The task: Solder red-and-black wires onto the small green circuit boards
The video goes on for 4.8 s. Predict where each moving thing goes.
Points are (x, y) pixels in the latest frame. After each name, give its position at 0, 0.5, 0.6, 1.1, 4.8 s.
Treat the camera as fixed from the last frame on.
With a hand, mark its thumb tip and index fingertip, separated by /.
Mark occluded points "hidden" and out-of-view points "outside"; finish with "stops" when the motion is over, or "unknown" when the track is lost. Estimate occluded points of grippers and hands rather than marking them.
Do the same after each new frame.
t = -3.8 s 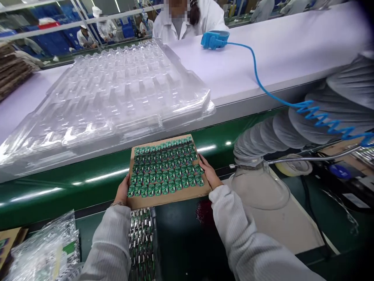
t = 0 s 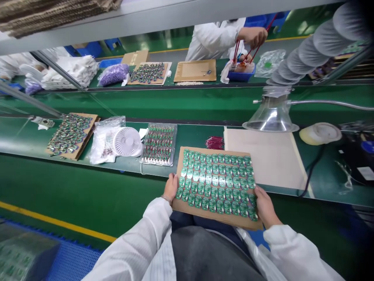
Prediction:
cardboard tray with rows of green circuit boards: (216, 185) (210, 174) (209, 173) (207, 170) (75, 186)
left hand: (178, 175)/(177, 175) (176, 171)/(175, 171) (176, 170)/(175, 171) (174, 166)/(173, 169) (31, 198)/(42, 196)
right hand: (253, 185)/(250, 185) (245, 175)/(244, 174) (244, 175)/(243, 174) (241, 171)/(241, 170) (104, 161)/(107, 164)

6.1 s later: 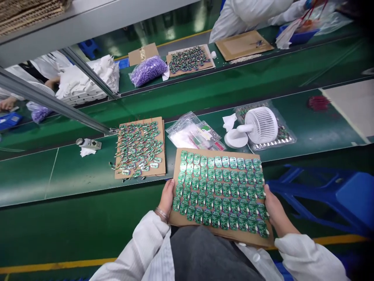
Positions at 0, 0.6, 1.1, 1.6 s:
cardboard tray with rows of green circuit boards: (219, 194) (261, 211) (350, 204) (336, 135)
left hand: (175, 179)/(178, 180) (214, 178)/(214, 179) (281, 176)/(273, 177) (281, 128)/(275, 131)
right hand: (265, 185)/(254, 186) (327, 222)/(305, 216) outside unknown

